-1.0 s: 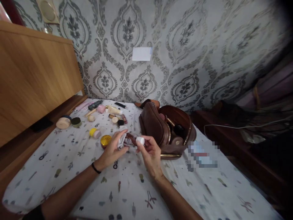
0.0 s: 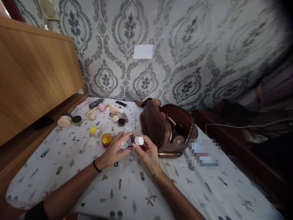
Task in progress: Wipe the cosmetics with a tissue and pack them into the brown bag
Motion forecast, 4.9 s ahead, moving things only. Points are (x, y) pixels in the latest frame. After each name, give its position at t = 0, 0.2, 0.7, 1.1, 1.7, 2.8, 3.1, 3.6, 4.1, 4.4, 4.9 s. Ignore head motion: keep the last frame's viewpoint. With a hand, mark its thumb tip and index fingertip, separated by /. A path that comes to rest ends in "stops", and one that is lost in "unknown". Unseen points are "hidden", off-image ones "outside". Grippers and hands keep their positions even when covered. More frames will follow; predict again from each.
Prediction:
white tissue: (126, 143) (127, 143) (127, 145) (128, 146) (128, 147) (135, 138) (129, 146) (135, 144) (130, 142) (125, 148) hidden
dark red bottle with white cap: (135, 142) (134, 143) (134, 143) (135, 144) (136, 143) (139, 143) (136, 144) (137, 149) (135, 146) (152, 140) (194, 119)
left hand: (130, 148)/(134, 133) (129, 148)/(136, 135) (131, 151)/(135, 133) (132, 152)/(136, 135) (131, 153)/(133, 142) (125, 150)/(139, 140) (125, 147)/(129, 147) (134, 159)/(139, 141) (130, 152)/(136, 137) (132, 148)/(131, 142) (173, 153)/(187, 134)
right hand: (133, 144)/(134, 134) (132, 144)/(134, 136) (136, 140)/(135, 132) (136, 139)/(136, 137) (141, 136)/(140, 131) (141, 136)/(139, 134) (141, 136)/(140, 135) (139, 137)/(138, 140) (137, 139)/(137, 142) (160, 135)/(159, 134) (200, 116)/(196, 114)

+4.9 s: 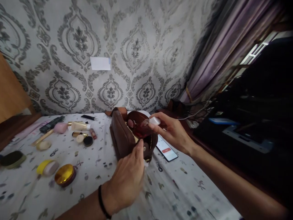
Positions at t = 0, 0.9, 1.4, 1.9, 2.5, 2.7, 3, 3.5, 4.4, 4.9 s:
white tissue: hidden hidden hidden hidden hidden hidden hidden (123, 184) (75, 179) outside
dark red bottle with white cap: (146, 127) (146, 137) (146, 141) stops
left hand: (138, 165)/(145, 142) (129, 178)/(146, 159) (127, 178)/(145, 157) (126, 179)/(145, 157) (125, 178)/(145, 157) (126, 177)/(145, 157) (125, 176)/(145, 156) (119, 181)/(134, 171) (73, 160)/(77, 167) (8, 156)/outside
right hand: (149, 124)/(148, 121) (145, 139)/(145, 136) (148, 142)/(149, 143) (147, 140)/(148, 143) (147, 141)/(146, 141) (148, 141)/(146, 140) (148, 134)/(146, 136) (136, 166)/(132, 169) (85, 181)/(82, 184) (83, 181)/(82, 185)

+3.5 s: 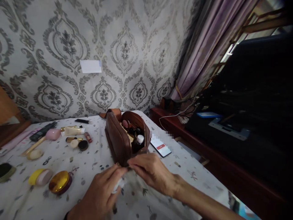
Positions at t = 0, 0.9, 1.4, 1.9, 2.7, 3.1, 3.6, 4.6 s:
white tissue: (119, 185) (69, 185) outside outside (6, 178) (18, 178) (59, 171) (58, 190)
slim cream tube with metallic cap: (35, 145) (35, 145) (35, 145) (35, 145) (31, 145) (50, 156) (73, 173) (82, 167)
left hand: (115, 182)/(129, 170) (66, 166)/(71, 173) outside outside (30, 150)/(23, 150) (33, 170)/(33, 167) (63, 164)/(66, 158) (68, 176)/(70, 176)
right hand: (130, 165)/(127, 169) (80, 186)/(78, 190) (78, 187)/(78, 191) (78, 187)/(77, 192) (78, 187)/(77, 192) (76, 176)/(78, 172) (85, 168)/(86, 168) (88, 166)/(88, 160)

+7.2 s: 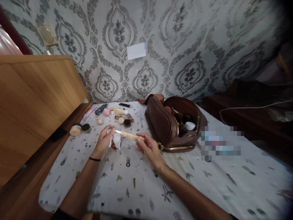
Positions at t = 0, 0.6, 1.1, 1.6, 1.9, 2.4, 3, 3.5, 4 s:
white tissue: (115, 140) (115, 139) (114, 139) (113, 140) (112, 140) (119, 144) (116, 143) (125, 149) (125, 161)
slim cream tube with metallic cap: (129, 136) (127, 134) (127, 137) (127, 138) (127, 139) (126, 139) (127, 141) (128, 137) (136, 143)
left hand: (116, 128)/(114, 131) (115, 127)/(114, 130) (115, 128)/(114, 130) (114, 128)/(114, 130) (114, 129)/(113, 130) (118, 131)/(120, 128) (116, 131)/(117, 131) (128, 137)/(131, 139) (135, 147)/(136, 154)
right hand: (137, 137)/(136, 137) (136, 138)/(136, 140) (136, 139)/(136, 151) (136, 139)/(135, 151) (135, 139)/(133, 150) (133, 142)/(130, 149) (130, 147)/(134, 154) (130, 146)/(131, 154) (134, 142)/(132, 144)

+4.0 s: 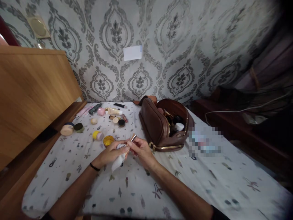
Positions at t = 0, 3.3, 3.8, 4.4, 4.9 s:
white tissue: (119, 160) hidden hidden (117, 147) (120, 144)
slim cream tube with metallic cap: (130, 142) (176, 121) stops
right hand: (128, 141)/(126, 143) (180, 119)/(174, 117) (164, 150)/(162, 152) (119, 157)/(118, 159) (119, 154)/(122, 159)

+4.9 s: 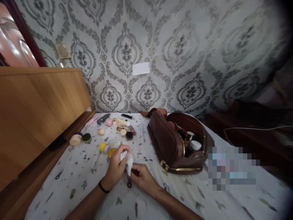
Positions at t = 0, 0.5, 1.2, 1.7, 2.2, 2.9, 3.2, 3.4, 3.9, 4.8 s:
white tissue: (128, 161) (116, 153) (103, 145) (105, 149) (132, 178) (137, 182) (131, 181) (136, 181) (135, 186) (136, 181)
pale pink jar with yellow lid: (105, 148) hidden hidden (106, 146) (131, 158) (137, 163) (136, 165) (139, 164) (138, 170) (136, 159)
right hand: (127, 173)/(130, 179) (125, 173)/(124, 177) (126, 174)/(124, 178) (126, 175)/(124, 178) (140, 156)/(127, 162) (139, 167)/(135, 166) (135, 176)/(133, 158) (132, 175)/(134, 159) (135, 176)/(132, 168) (135, 166)/(134, 159)

